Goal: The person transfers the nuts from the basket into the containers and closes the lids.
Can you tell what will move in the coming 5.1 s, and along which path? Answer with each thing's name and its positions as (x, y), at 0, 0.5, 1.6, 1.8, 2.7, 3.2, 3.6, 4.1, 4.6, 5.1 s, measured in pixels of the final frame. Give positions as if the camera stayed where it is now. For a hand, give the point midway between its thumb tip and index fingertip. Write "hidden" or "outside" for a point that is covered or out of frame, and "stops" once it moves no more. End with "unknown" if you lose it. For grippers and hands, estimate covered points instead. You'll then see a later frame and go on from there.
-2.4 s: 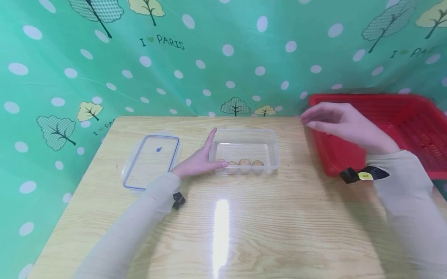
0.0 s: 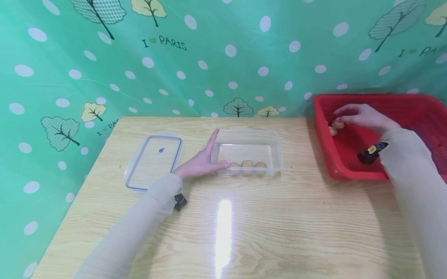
brown walnut: (338, 124) (337, 125) (336, 126) (336, 127) (335, 122) (338, 117) (334, 116) (326, 116) (308, 124) (296, 127)
right hand: (337, 119) (336, 121) (338, 124) (336, 127) (337, 122) (340, 117) (336, 115) (326, 115) (308, 123) (297, 126)

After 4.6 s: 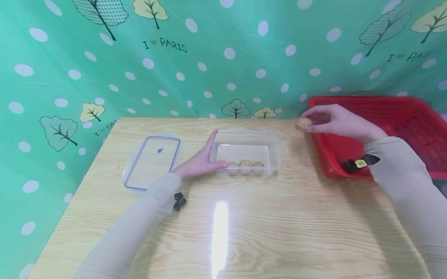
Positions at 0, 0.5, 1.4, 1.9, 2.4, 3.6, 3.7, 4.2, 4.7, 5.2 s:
brown walnut: (304, 124) (293, 126) (266, 140) (248, 146) (234, 153) (221, 154) stops
right hand: (304, 123) (293, 126) (265, 139) (246, 146) (230, 153) (218, 153) (219, 154) (220, 152) (239, 146) (264, 137)

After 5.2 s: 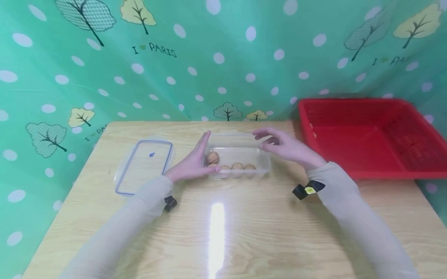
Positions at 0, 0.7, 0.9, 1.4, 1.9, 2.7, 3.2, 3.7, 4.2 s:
right hand: (254, 140) (294, 121) (310, 111) (312, 109) (309, 121) (310, 134) (309, 135) (311, 132) (315, 130)

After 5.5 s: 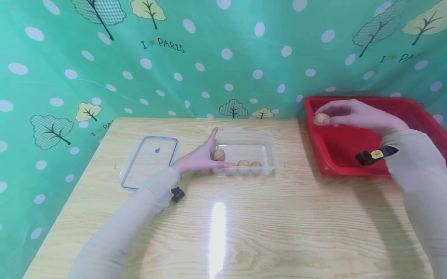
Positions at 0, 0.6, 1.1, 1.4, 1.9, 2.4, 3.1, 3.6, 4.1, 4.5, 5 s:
brown walnut: (321, 119) (306, 123) (289, 127) (279, 134) (261, 144) (248, 150) (235, 156) (233, 155) (231, 156) (233, 156) (235, 153)
right hand: (321, 119) (304, 122) (288, 127) (277, 132) (260, 143) (246, 151) (231, 156) (228, 157) (228, 156) (229, 154) (231, 152)

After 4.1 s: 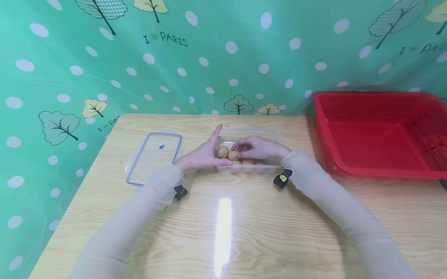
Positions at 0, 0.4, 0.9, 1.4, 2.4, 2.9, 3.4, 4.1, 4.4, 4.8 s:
right hand: (232, 155) (233, 152) (235, 150) (244, 144) (278, 129) (293, 119) (312, 112) (326, 107) (325, 114) (321, 116)

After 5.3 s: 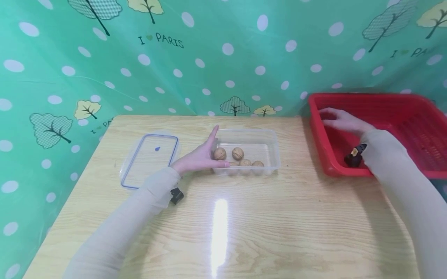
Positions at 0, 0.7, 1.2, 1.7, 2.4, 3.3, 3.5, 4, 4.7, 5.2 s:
brown walnut: hidden hidden (323, 120) (327, 110) (315, 108) (283, 122) (274, 127) (257, 138) (238, 149) (231, 155)
right hand: (317, 119) (318, 127) (322, 119) (328, 110) (316, 108) (282, 121) (274, 125) (255, 138) (235, 151) (228, 155)

